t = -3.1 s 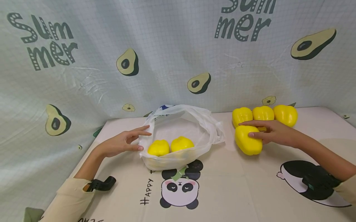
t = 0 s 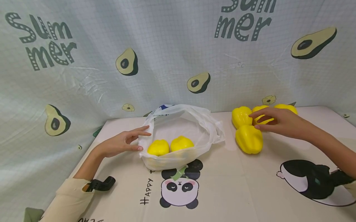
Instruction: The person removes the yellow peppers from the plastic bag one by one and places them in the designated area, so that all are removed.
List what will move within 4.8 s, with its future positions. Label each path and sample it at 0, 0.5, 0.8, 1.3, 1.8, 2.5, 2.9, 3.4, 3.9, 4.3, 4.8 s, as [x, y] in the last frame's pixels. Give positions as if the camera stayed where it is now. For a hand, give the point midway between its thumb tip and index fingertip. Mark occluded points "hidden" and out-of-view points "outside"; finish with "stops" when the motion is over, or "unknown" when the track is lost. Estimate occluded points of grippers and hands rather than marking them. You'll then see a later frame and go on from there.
yellow bell pepper: [182, 145] [182, 145] [182, 145] [182, 145] [182, 145] [182, 145] [182, 145] [185, 144] [189, 137] [187, 134] [189, 129]
right hand: [251, 124] [242, 122] [232, 125] [215, 125] [195, 130] [180, 141] [179, 145] [180, 145] [179, 140] [178, 136] [181, 130]

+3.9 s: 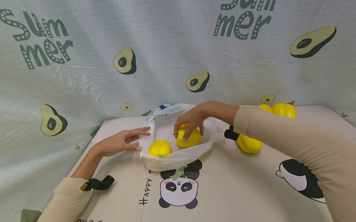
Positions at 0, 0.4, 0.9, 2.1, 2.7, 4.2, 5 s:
yellow bell pepper: [188, 136] [186, 134] [188, 129] [215, 124] [233, 123] [272, 122] [283, 131]
left hand: [144, 142] [144, 142] [145, 142] [144, 142] [143, 141] [142, 131] [144, 132]
right hand: [178, 140] [177, 136] [180, 130] [207, 121] [225, 118] [265, 116] [277, 123]

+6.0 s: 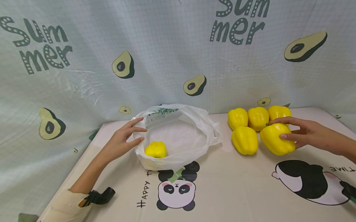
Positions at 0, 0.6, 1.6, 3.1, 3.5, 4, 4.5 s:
yellow bell pepper: [278, 139] [277, 141] [275, 141] [272, 141] [270, 141] [268, 140] [266, 139]
right hand: [273, 130] [271, 130] [269, 131] [267, 131] [266, 131] [263, 129] [262, 129]

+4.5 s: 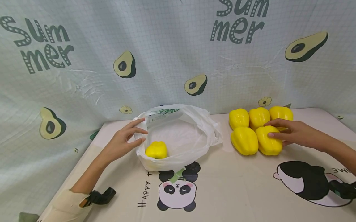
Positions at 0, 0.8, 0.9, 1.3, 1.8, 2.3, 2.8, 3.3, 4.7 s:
yellow bell pepper: [157, 150] [157, 150] [157, 150] [157, 150] [157, 150] [157, 150] [157, 150] [157, 150] [178, 131]
right hand: [264, 130] [252, 115] [246, 115] [221, 118] [196, 123] [182, 126] [168, 132] [153, 147] [168, 132]

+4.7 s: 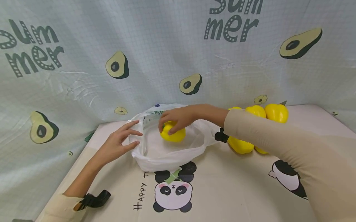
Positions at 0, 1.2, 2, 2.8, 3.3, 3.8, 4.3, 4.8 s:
yellow bell pepper: [173, 131] [206, 130] [221, 127] [242, 122] [262, 121] [272, 123] [279, 124] [283, 124]
right hand: [163, 133] [197, 131] [214, 125] [238, 120] [257, 119] [267, 120] [274, 122] [278, 121]

